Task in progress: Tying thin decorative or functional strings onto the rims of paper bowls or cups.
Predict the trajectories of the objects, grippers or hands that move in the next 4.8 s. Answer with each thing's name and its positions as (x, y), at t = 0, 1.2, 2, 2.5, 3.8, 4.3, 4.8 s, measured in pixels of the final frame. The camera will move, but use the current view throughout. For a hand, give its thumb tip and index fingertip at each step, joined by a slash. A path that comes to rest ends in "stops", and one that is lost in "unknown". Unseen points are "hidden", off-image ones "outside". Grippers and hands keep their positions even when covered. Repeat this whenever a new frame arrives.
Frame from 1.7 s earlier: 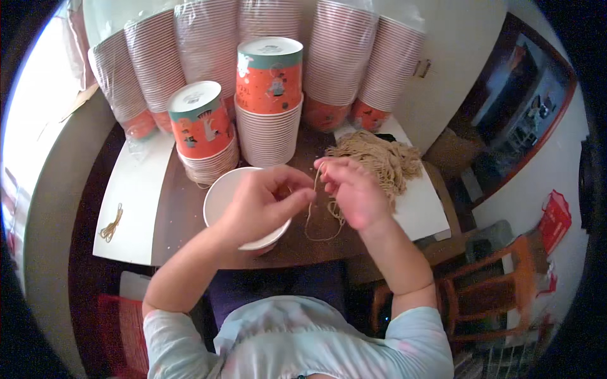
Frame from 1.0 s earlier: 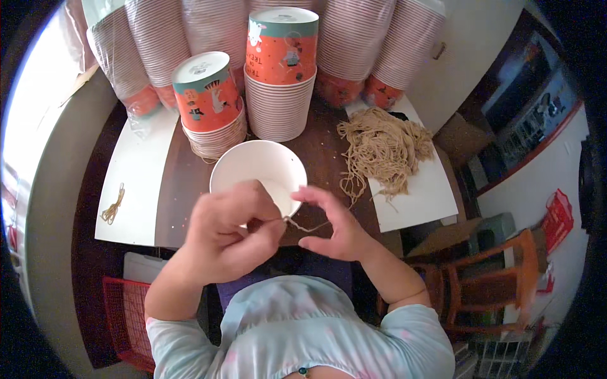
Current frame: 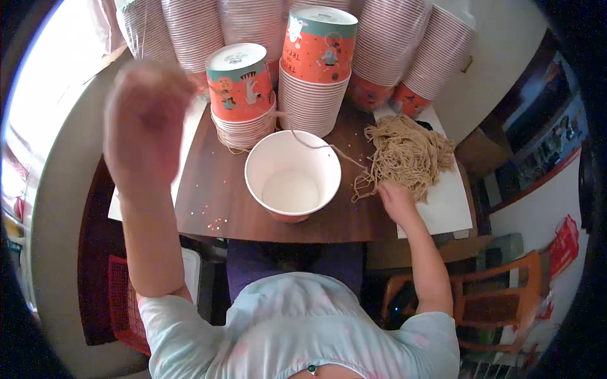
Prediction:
orange paper bucket with white inside: (292, 175) (292, 175) (290, 181) (330, 198) (336, 202) (316, 172) (312, 172)
strand of jute twine: (308, 145) (321, 235) (334, 242) (301, 183) (292, 191) (280, 208) (299, 220)
left hand: (141, 85)/(164, 100) (317, 223)/(321, 228) (305, 150)/(310, 143) (286, 188)/(288, 186) (287, 194)/(285, 192) (263, 211)/(268, 213) (274, 229)/(279, 224)
right hand: (379, 190)/(381, 189) (331, 226)/(331, 219) (353, 197)/(355, 197) (305, 182)/(307, 182) (297, 189)/(302, 196) (319, 222)/(319, 198) (303, 243)/(299, 238)

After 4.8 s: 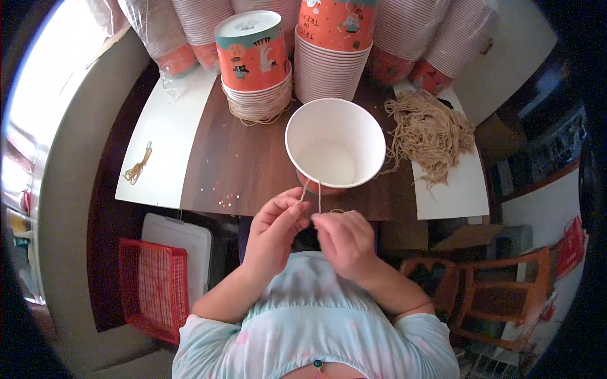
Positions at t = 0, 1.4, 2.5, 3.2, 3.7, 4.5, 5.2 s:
orange paper bucket with white inside: (335, 145) (325, 140) (265, 146) (274, 146) (271, 146) (261, 150) (270, 146)
strand of jute twine: (320, 197) (307, 187) (281, 197) (288, 197) (283, 196) (292, 190) (305, 230)
left hand: (291, 207)/(297, 201) (299, 194)/(296, 191) (282, 200)/(277, 200) (288, 209)/(280, 210) (277, 207)/(271, 207) (285, 204)/(287, 202) (302, 265)/(307, 263)
right hand: (322, 223)/(319, 218) (317, 196)/(320, 191) (296, 193)/(283, 190) (298, 192)/(288, 191) (298, 188)/(298, 188) (306, 179)/(312, 175) (299, 190)/(295, 186)

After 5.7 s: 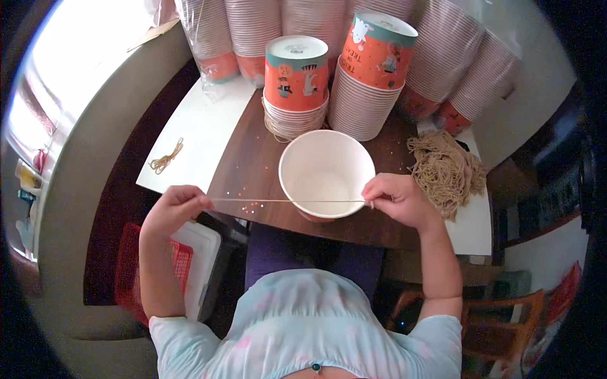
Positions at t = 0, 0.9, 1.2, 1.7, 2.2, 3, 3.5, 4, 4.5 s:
orange paper bucket with white inside: (326, 175) (335, 179) (335, 179) (325, 190) (325, 200) (338, 206) (334, 212) (336, 215) (338, 216)
strand of jute twine: (285, 201) (327, 184) (323, 162) (356, 197) (354, 212) (346, 221) (336, 225) (338, 228) (342, 228)
left hand: (212, 200)/(215, 210) (319, 175)/(321, 189) (318, 162)/(313, 173) (288, 166)/(292, 158) (294, 168)/(296, 165) (298, 178)/(312, 167) (313, 171)/(319, 168) (320, 175)/(318, 173) (318, 174)/(316, 173)
right hand: (373, 200)/(372, 197) (334, 175)/(329, 145) (320, 168)/(311, 159) (341, 158)/(342, 155) (346, 163)/(349, 163) (375, 176)/(379, 178) (372, 180)/(376, 181) stops

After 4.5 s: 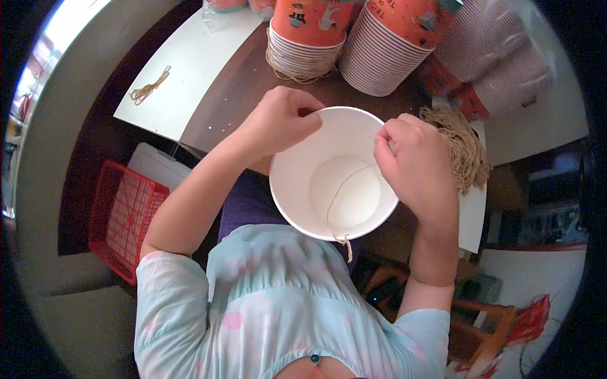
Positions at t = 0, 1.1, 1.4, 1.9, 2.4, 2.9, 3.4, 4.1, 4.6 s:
orange paper bucket with white inside: (335, 173) (332, 178) (335, 178) (332, 179) (333, 176) (347, 167) (350, 165) (360, 169) (365, 160)
strand of jute twine: (339, 189) (340, 194) (342, 194) (342, 190) (341, 186) (362, 183) (318, 133) (322, 157) (301, 151)
left hand: (319, 119)/(316, 118) (316, 120)/(309, 115) (321, 121)/(320, 120) (311, 123)/(309, 123) (325, 123)/(307, 114) (303, 141)/(304, 129) (288, 130)/(300, 128) (301, 142)/(306, 139) (285, 153)/(288, 155)
right hand: (383, 137)/(390, 140) (380, 143)/(386, 144) (382, 141)/(388, 143) (379, 138)/(384, 143) (376, 136)/(382, 139) (359, 131)/(362, 125) (329, 138)/(330, 142) (321, 140)/(322, 146) (332, 221)/(339, 173)

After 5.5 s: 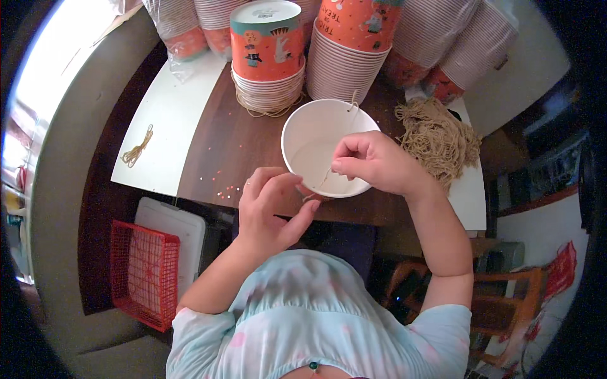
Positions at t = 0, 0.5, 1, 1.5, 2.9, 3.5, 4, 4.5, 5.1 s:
strand of jute twine: (324, 178) (354, 148) (343, 149) (319, 176) (332, 174) (313, 175) (311, 172) (307, 174) (305, 178)
left hand: (312, 202)/(298, 180) (291, 203)/(290, 199) (332, 175)/(337, 169) (314, 173)/(314, 186) (307, 204)/(315, 186) (294, 183)/(306, 163) (298, 182)/(311, 163) (300, 185)/(294, 173) (303, 181)/(299, 179)
right hand: (334, 170)/(337, 171) (378, 122)/(379, 130) (358, 134)/(359, 140) (324, 188)/(302, 127) (344, 169)/(343, 164) (319, 178)/(319, 176) (314, 179)/(313, 177) (314, 178)/(313, 178) (315, 180)/(310, 171)

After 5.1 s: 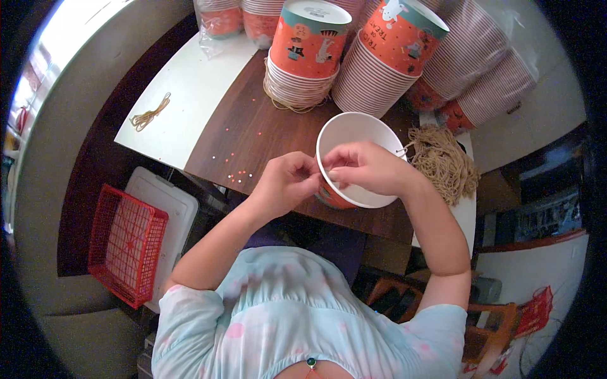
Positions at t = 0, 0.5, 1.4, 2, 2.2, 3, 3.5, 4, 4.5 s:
orange paper bucket with white inside: (360, 161) (360, 157) (359, 169) (367, 172) (364, 173) (369, 178) (369, 181) (360, 175) (324, 138)
strand of jute twine: (322, 176) (299, 177) (329, 218) (337, 197) (306, 199) (330, 199) (320, 185) (318, 210) (314, 187)
left hand: (320, 179)/(316, 176) (284, 182)/(283, 183) (317, 193)/(324, 205) (300, 191)/(302, 197) (287, 206)/(281, 211) (325, 201)/(331, 195) (317, 198)/(319, 194) (303, 206)/(306, 199) (309, 190)/(305, 188)
right hand: (333, 180)/(327, 171) (346, 201)/(344, 172) (335, 215)/(331, 204) (370, 207)/(372, 200) (370, 194)/(375, 188) (343, 202)/(345, 193) (341, 205)/(345, 198) (326, 229)/(331, 225) (324, 196)/(323, 187)

